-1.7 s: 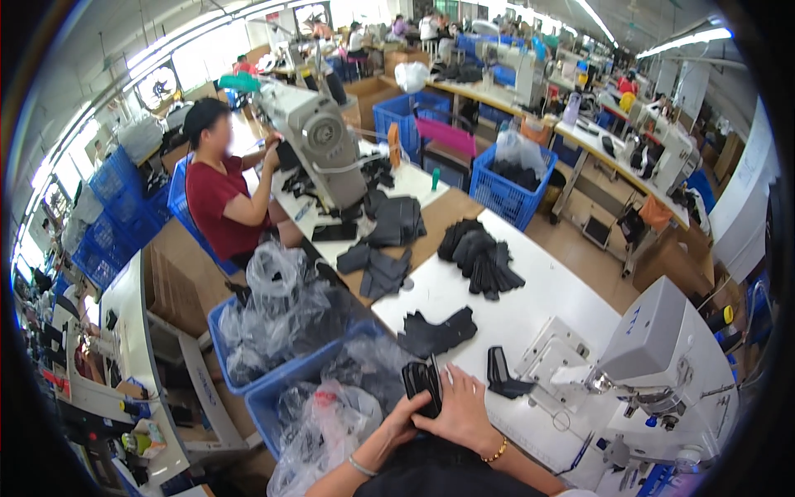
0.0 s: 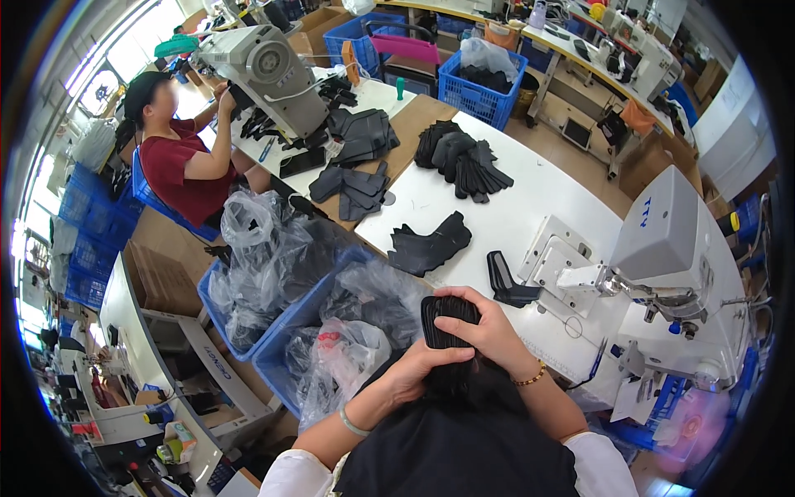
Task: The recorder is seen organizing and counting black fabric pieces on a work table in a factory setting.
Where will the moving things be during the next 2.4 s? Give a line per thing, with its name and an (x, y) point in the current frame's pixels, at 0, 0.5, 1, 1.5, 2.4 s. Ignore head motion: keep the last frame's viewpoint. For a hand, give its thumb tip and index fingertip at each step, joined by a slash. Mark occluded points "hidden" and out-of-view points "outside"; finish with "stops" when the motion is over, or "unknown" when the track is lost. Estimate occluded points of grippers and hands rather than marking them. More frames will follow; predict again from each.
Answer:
stack of black fabric pieces: (448, 323) (429, 307) (439, 308) (445, 310) (453, 317)
left hand: (468, 353)/(471, 336) (456, 326)/(455, 309) (468, 329)/(460, 310) (465, 329)/(459, 310) (469, 338)/(463, 308)
right hand: (440, 328)/(437, 299) (460, 315)/(457, 272) (477, 316)/(465, 279) (469, 314)/(488, 294) (460, 328)/(481, 299)

